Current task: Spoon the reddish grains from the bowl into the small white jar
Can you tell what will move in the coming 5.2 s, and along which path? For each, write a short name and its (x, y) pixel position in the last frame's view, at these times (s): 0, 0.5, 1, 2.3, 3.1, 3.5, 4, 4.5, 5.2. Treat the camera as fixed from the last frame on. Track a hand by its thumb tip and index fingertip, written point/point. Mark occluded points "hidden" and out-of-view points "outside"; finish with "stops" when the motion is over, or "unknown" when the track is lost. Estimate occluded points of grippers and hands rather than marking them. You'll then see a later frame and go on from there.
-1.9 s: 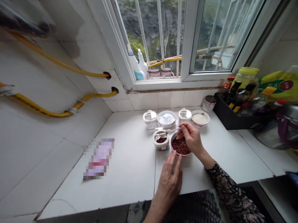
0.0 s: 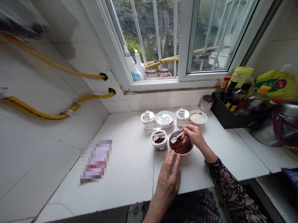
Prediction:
small white plastic spoon: (177, 138) (176, 139) (177, 138) (177, 137) (178, 139) (178, 139) (173, 131) (177, 135) (179, 138)

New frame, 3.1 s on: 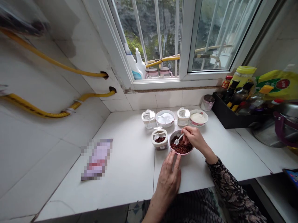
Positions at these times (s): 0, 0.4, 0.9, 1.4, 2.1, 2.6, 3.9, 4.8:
small white plastic spoon: (179, 139) (179, 139) (174, 131) (178, 135) (179, 137) (172, 130) (178, 138) (177, 141)
right hand: (181, 131)/(181, 135) (181, 129)/(182, 134) (180, 125)/(178, 128) (183, 127)/(181, 132) (183, 128)/(183, 132) (179, 125)/(177, 128) (183, 130)/(181, 133) (181, 133)/(180, 135)

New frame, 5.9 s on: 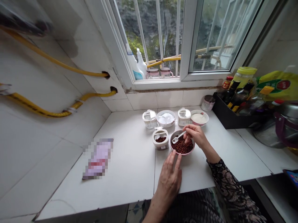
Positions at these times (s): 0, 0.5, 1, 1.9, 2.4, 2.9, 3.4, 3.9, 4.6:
small white plastic spoon: (179, 137) (169, 134) (178, 139) (178, 141) (179, 138) (179, 138) (168, 134) (180, 135) (180, 136)
right hand: (183, 129)/(183, 131) (179, 133)/(175, 134) (182, 132)/(181, 135) (181, 134)/(180, 136) (183, 132)/(182, 133) (183, 131)/(183, 133) (175, 131)/(173, 132) (183, 128)/(182, 132) (184, 129)/(183, 132)

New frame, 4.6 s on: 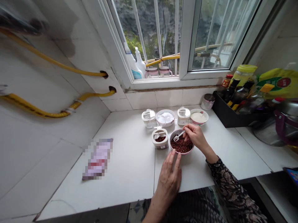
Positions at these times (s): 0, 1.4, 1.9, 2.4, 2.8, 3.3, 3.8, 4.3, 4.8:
small white plastic spoon: (179, 135) (170, 133) (177, 138) (177, 140) (179, 137) (178, 138) (177, 134) (178, 138) (179, 138)
right hand: (183, 128)/(182, 131) (180, 131)/(176, 132) (180, 130)/(180, 134) (180, 132)/(180, 135) (182, 129)/(182, 132) (182, 129)/(182, 132) (182, 126)/(182, 128) (181, 130)/(181, 133) (183, 129)/(183, 132)

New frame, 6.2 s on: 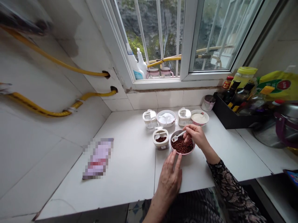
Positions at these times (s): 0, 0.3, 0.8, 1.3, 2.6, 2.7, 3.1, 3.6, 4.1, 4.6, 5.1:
small white plastic spoon: (178, 136) (168, 134) (181, 135) (181, 136) (178, 133) (174, 131) (173, 130) (191, 141) (180, 137) (181, 135) (178, 137)
right hand: (183, 127)/(183, 130) (175, 132)/(172, 133) (185, 129)/(183, 133) (187, 128)/(186, 131) (184, 126)/(182, 128) (181, 126)/(179, 128) (181, 130)/(177, 130) (189, 130)/(189, 136) (182, 128)/(179, 132) (184, 127)/(184, 130) (181, 130)/(181, 132)

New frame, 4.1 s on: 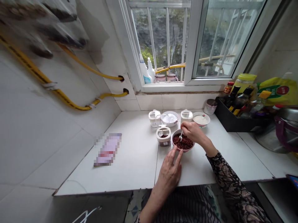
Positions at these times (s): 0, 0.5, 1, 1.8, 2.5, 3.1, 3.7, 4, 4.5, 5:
small white plastic spoon: (181, 135) (182, 133) (179, 135) (180, 133) (177, 130) (178, 136) (179, 137) (181, 136) (179, 129) (177, 129)
right hand: (183, 126)/(180, 130) (185, 126)/(185, 129) (183, 128)/(182, 130) (185, 125)/(185, 126) (185, 124)/(182, 125) (183, 128)/(180, 130) (183, 131)/(182, 132) (186, 129)/(184, 130) (184, 123)/(184, 125) (184, 126)/(181, 127)

